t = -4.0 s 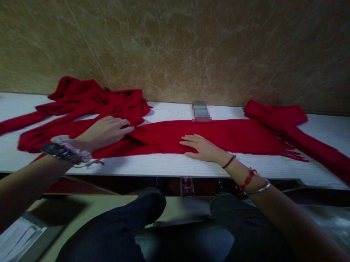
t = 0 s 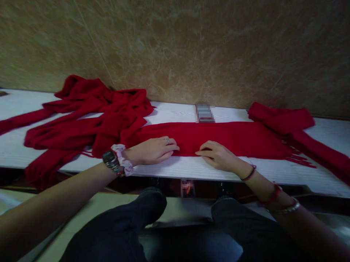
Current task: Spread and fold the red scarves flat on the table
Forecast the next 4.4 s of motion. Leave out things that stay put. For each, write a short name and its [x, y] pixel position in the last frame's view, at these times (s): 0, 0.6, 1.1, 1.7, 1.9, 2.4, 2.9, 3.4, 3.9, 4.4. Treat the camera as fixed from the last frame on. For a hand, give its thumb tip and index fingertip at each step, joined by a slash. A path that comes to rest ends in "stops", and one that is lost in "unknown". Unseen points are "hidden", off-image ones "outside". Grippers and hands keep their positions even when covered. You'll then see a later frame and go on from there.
left hand: [172, 153]/[179, 152] [178, 143]/[184, 136] [179, 145]/[183, 135] [179, 144]/[184, 136] [181, 141]/[185, 134] [179, 138]/[177, 130] [178, 133]/[178, 127] [177, 128]/[181, 123] [176, 127]/[178, 127] [168, 124]/[168, 124]
right hand: [202, 156]/[195, 155] [204, 151]/[197, 154] [195, 152]/[188, 142] [211, 153]/[202, 144] [202, 144]/[198, 133] [200, 146]/[197, 137] stops

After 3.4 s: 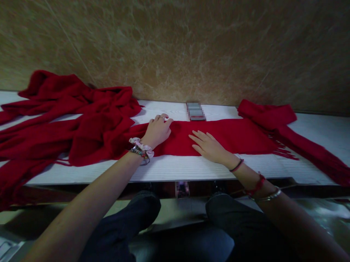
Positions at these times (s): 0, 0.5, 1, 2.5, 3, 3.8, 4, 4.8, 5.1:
left hand: [168, 128]/[172, 122] [166, 127]/[169, 128] [158, 125]/[158, 124] [173, 136]/[177, 128] [177, 134]/[180, 126] [183, 133]/[184, 126] stops
right hand: [193, 146]/[189, 137] [193, 146]/[189, 136] [194, 145]/[190, 137] [191, 144]/[189, 133] [191, 144]/[186, 135] [191, 144]/[192, 131] [190, 140]/[191, 129] [214, 129]/[212, 120] [206, 136]/[203, 127]

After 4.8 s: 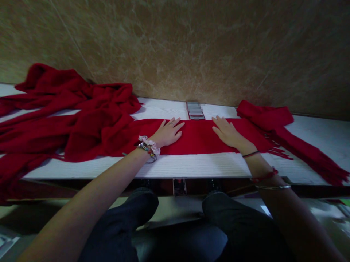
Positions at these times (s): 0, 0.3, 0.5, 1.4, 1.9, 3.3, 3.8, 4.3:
long red fringed scarf: [162, 137] [162, 137] [162, 137] [162, 137] [162, 137] [156, 137] [153, 138] [152, 138]
left hand: [181, 132]/[184, 124] [181, 132]/[183, 124] [181, 132]/[183, 124] [181, 132]/[182, 124] [181, 132]/[183, 124] [124, 120]/[124, 123] [113, 120]/[122, 118] [101, 123]/[105, 124]
right hand: [213, 128]/[211, 119] [204, 135]/[202, 126] [221, 130]/[220, 124] [230, 129]/[229, 122] [234, 126]/[232, 121] [174, 137]/[172, 125] [158, 144]/[155, 134] unknown

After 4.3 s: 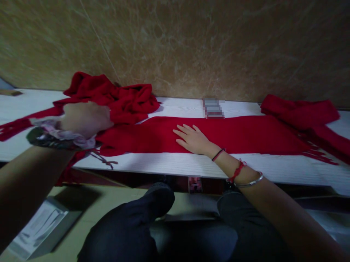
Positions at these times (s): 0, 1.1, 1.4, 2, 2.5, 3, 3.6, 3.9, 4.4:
left hand: [128, 121]/[130, 122] [151, 119]/[151, 115] [154, 121]/[164, 122] [163, 128]/[167, 121] [169, 135]/[177, 130] [164, 141]/[171, 136] [163, 141]/[170, 138] [164, 143]/[166, 142] [163, 143]/[167, 142]

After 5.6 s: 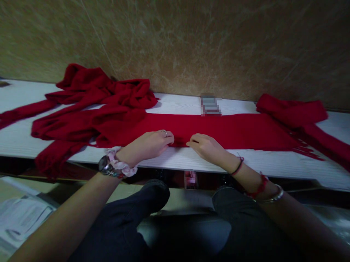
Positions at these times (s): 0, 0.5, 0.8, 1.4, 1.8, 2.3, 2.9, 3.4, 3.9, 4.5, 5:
left hand: [168, 144]/[171, 144] [169, 140]/[170, 134] [172, 140]/[177, 134] [178, 133]/[181, 125] [173, 119]/[171, 113] [170, 129]/[171, 121] unknown
right hand: [191, 146]/[188, 147] [190, 147]/[185, 147] [191, 147]/[185, 147] [193, 146]/[185, 148] [193, 146]/[185, 149] [192, 142]/[187, 142] [193, 139]/[192, 126] [206, 135]/[205, 125] [177, 127]/[177, 118] [219, 126]/[222, 119] [178, 141]/[178, 128]

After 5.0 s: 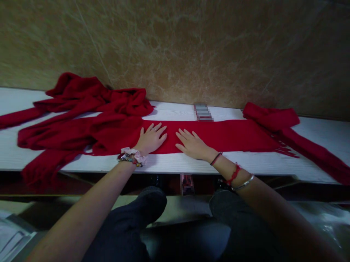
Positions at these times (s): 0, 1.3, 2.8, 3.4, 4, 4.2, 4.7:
left hand: [165, 134]/[166, 127] [152, 153]/[159, 148] [149, 153]/[162, 152] [158, 140]/[161, 133] [164, 133]/[165, 125] [165, 136]/[166, 128] [168, 140]/[166, 128]
right hand: [175, 146]/[175, 134] [172, 152]/[164, 152] [174, 155]/[168, 156] [176, 157]/[169, 157] [175, 149]/[169, 144] [174, 149]/[172, 138] [189, 138]/[191, 126]

